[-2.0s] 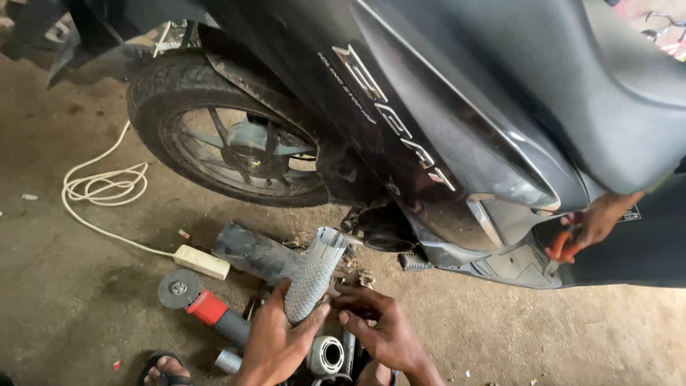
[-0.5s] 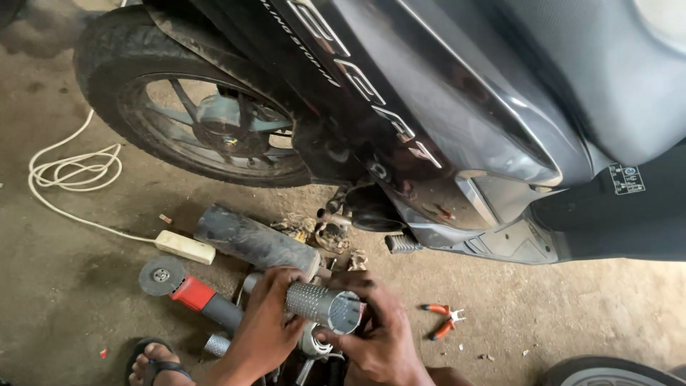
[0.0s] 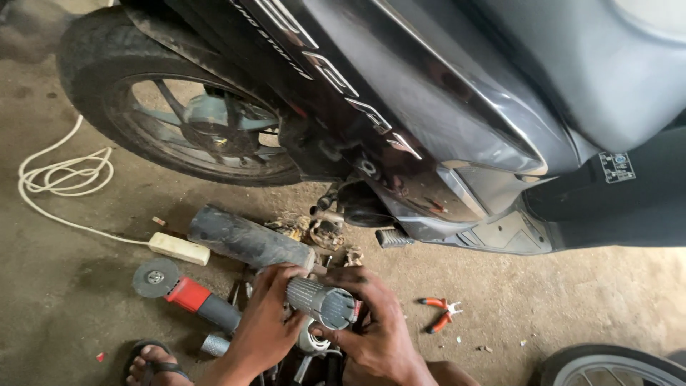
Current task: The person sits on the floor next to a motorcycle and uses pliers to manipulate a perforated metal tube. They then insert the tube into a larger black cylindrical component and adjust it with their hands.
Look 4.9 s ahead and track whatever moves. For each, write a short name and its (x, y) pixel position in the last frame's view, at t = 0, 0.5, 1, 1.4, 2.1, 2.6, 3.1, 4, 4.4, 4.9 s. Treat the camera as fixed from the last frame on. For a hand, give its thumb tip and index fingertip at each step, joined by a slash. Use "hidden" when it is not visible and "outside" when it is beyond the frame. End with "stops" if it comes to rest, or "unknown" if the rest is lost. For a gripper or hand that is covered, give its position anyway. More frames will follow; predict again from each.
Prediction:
perforated metal tube: (313, 299) (194, 339) (245, 348) (283, 288) (260, 336) (143, 297) (93, 295) (64, 295) (94, 307) (75, 297)
orange-handled pliers: (442, 312) (442, 312) (354, 239) (318, 264) outside outside outside outside outside outside
left hand: (306, 313)/(304, 272) (220, 347)/(211, 308) (253, 367)/(245, 317) (273, 307)/(280, 263) (228, 364)/(262, 324) (156, 312)/(159, 287) (123, 304)/(121, 287) (109, 318)/(110, 303) (107, 314)/(132, 295) (116, 313)/(119, 295)
right hand: (312, 336)/(324, 282) (404, 296)/(410, 288) (352, 256)/(365, 253) (333, 253)/(337, 253) (405, 357)/(390, 276) outside outside outside outside outside

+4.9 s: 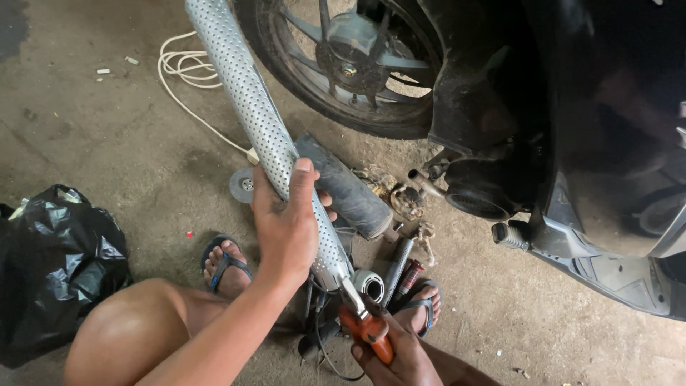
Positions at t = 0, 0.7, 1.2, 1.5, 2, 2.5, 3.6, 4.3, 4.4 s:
perforated metal tube: (270, 142) (282, 145) (287, 157) (279, 162) (270, 144) (274, 145) (280, 150) (276, 144) (274, 145)
left hand: (305, 170)/(295, 158) (314, 171)/(296, 158) (313, 174)/(305, 165) (296, 174)/(287, 161) (303, 179)/(266, 152) (305, 178)/(269, 155) (303, 179)/(292, 163) (306, 180)/(265, 151) (307, 180)/(264, 151)
right hand: (361, 353)/(364, 318) (361, 348)/(363, 308) (362, 350)/(361, 304) (364, 355)/(365, 311) (358, 345)/(366, 299) (359, 346)/(363, 305) (357, 348)/(358, 311) (356, 352)/(362, 301) (352, 349)/(361, 304)

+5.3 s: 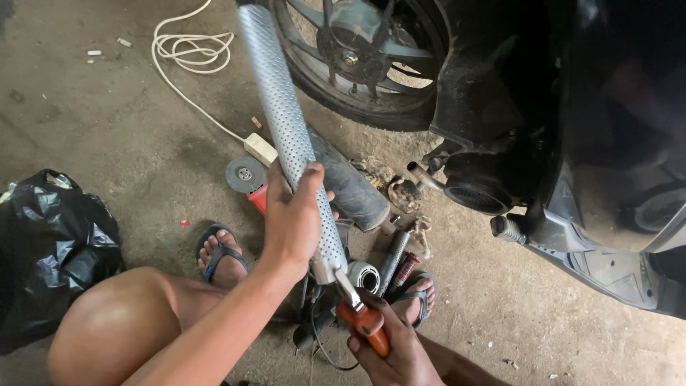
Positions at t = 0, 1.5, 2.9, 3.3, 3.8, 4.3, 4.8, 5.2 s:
left hand: (315, 171)/(300, 151) (322, 167)/(299, 156) (326, 173)/(289, 156) (323, 171)/(289, 156) (319, 163)/(320, 151) (310, 157)/(311, 161) (313, 162)/(314, 156) (311, 163)/(311, 160)

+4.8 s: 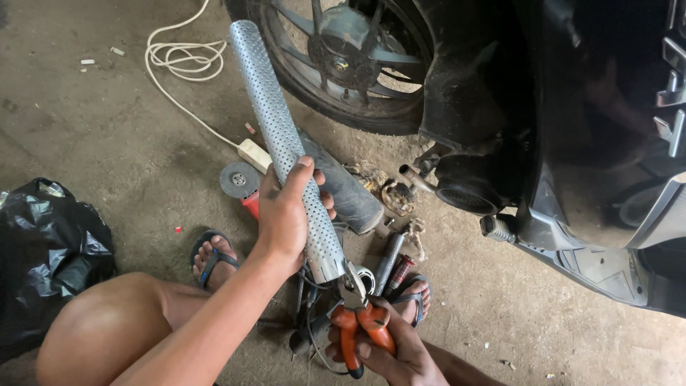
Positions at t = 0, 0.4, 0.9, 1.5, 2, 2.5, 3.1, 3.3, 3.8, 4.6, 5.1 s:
left hand: (307, 167)/(308, 161) (304, 168)/(305, 165) (306, 170)/(301, 165) (301, 167)/(300, 168) (312, 172)/(298, 169) (313, 173)/(300, 169) (314, 171)/(301, 169) (317, 172)/(303, 168) (305, 168)/(293, 166) (316, 175)/(295, 170) (317, 174)/(296, 171)
right hand: (364, 347)/(354, 313) (360, 344)/(362, 312) (358, 341)/(358, 299) (369, 346)/(358, 307) (361, 345)/(370, 298) (353, 340)/(353, 300) (356, 341)/(355, 301) (355, 342)/(351, 307) (359, 348)/(368, 302) (348, 346)/(354, 295) (346, 342)/(347, 295)

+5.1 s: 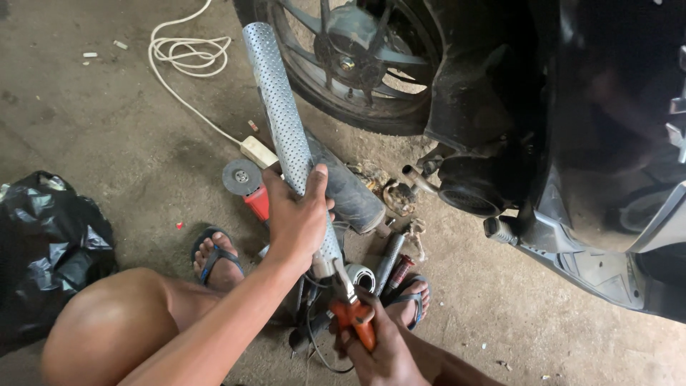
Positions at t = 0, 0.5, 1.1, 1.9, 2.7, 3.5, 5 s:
right hand: (347, 340)/(348, 294) (351, 340)/(359, 294) (355, 340)/(363, 293) (361, 342)/(363, 296) (359, 341)/(365, 293) (348, 338)/(359, 290) (363, 346)/(367, 291)

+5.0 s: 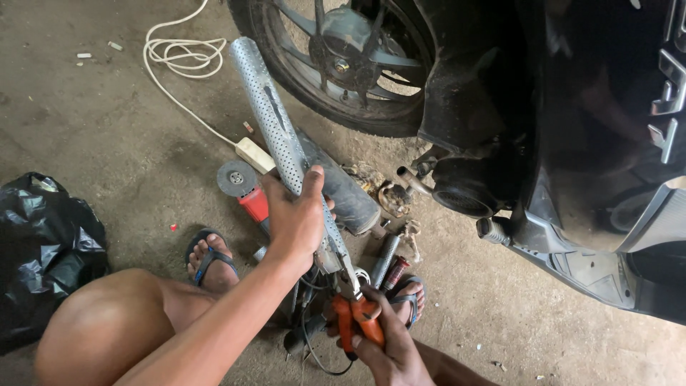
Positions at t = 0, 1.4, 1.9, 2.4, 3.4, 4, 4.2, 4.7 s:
perforated metal tube: (288, 155) (288, 167) (285, 163) (289, 162) (290, 160) (287, 148) (281, 150) (278, 146)
left hand: (315, 172)/(285, 168) (297, 166)/(301, 167) (297, 169)/(296, 169) (301, 165)/(301, 168) (312, 164)/(312, 164) (300, 158)/(311, 142) (296, 162)/(309, 145) (301, 157)/(310, 145)
right hand: (358, 346)/(362, 290) (372, 350)/(369, 291) (356, 343)/(361, 289) (360, 339)/(356, 289) (375, 354)/(348, 309) (375, 342)/(357, 295) (389, 365)/(355, 299) (369, 353)/(361, 299)

